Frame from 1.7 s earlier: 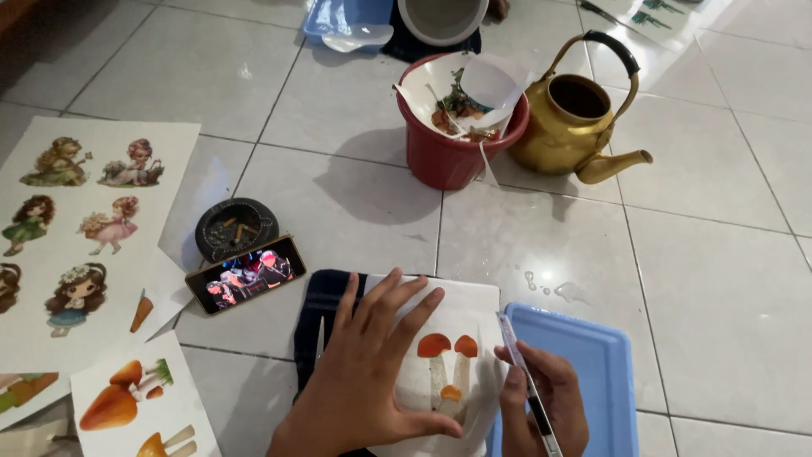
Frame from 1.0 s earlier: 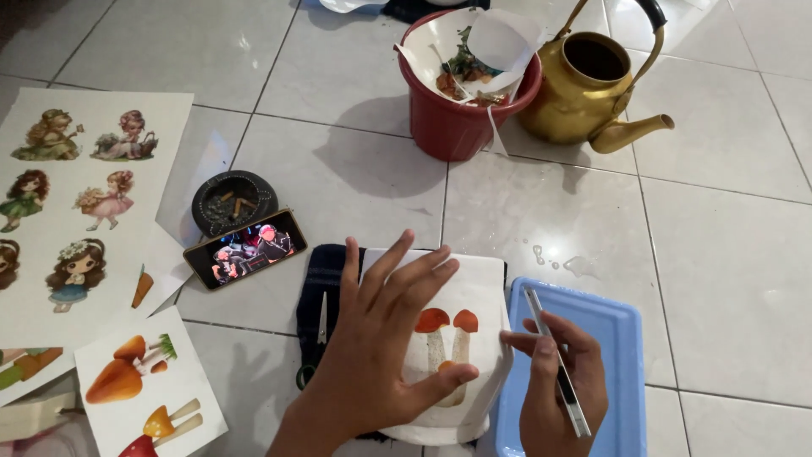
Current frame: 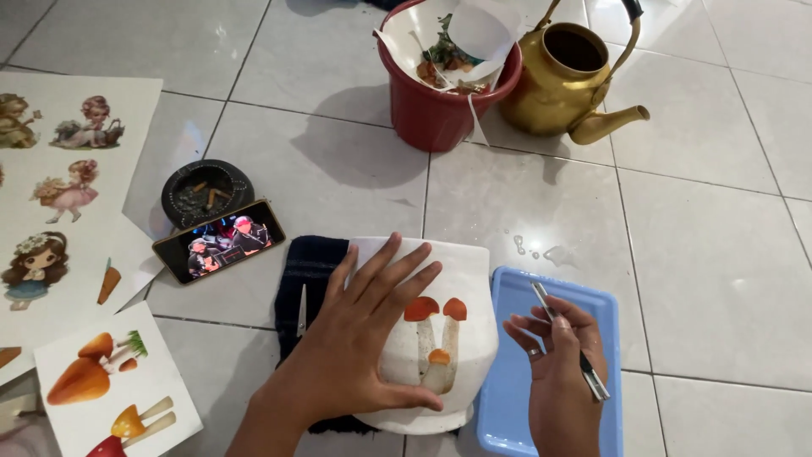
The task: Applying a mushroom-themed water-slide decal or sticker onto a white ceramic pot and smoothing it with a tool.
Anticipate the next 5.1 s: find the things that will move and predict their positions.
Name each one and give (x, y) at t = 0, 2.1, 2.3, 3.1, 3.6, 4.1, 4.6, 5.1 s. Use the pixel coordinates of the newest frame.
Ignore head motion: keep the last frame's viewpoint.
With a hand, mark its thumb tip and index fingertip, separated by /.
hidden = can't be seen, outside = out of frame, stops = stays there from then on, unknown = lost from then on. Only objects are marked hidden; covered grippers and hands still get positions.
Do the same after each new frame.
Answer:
white ceramic pot with mushroom decals: (416, 334) (409, 361) (409, 361) (409, 361) (398, 315) (392, 311) (392, 314) (393, 320)
slim metal craft knife: (570, 341) hidden hidden (541, 350) (498, 340) (480, 338) (474, 344) (458, 350)

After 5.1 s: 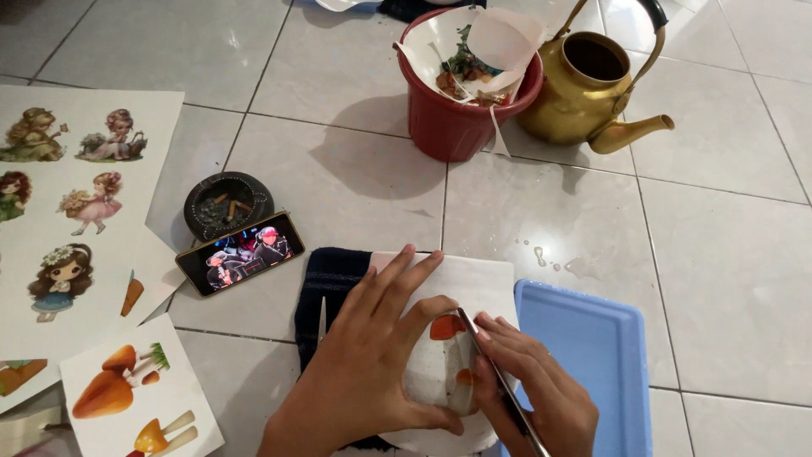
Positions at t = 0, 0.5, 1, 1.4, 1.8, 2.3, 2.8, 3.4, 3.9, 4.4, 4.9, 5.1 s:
slim metal craft knife: (502, 382) (521, 383) (529, 377) (530, 383) (518, 397) (503, 410) (493, 415) (523, 404) (528, 374) (517, 375) (510, 386) (510, 390)
left hand: (468, 428)/(455, 307) (466, 426)/(453, 308) (463, 425)/(457, 314) (460, 421)/(455, 314) (461, 423)/(452, 315) (459, 421)/(453, 314) (460, 411)/(452, 314) (496, 407)/(450, 308) (494, 407)/(451, 310) (484, 411)/(468, 306) stops
right hand: (475, 374)/(474, 347) (487, 378)/(486, 345) (492, 377)/(489, 345) (493, 382)/(491, 349) (483, 389)/(483, 357) (468, 396)/(478, 377) (464, 403)/(474, 378) (494, 386)/(506, 349) (499, 355)/(507, 324) (488, 359)/(492, 323) (484, 373)/(483, 345) (481, 377)/(486, 345)

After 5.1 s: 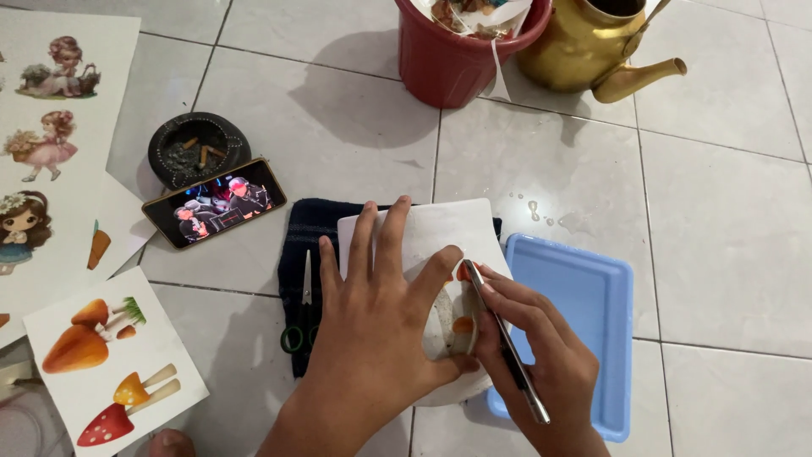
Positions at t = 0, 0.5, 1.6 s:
slim metal craft knife: (506, 341) (516, 346) (475, 319)
left hand: (474, 365)/(458, 252) (478, 366)/(462, 254) (397, 310)/(410, 251)
right hand: (475, 329)/(482, 297) (487, 326)/(501, 295) (446, 312)/(446, 286)

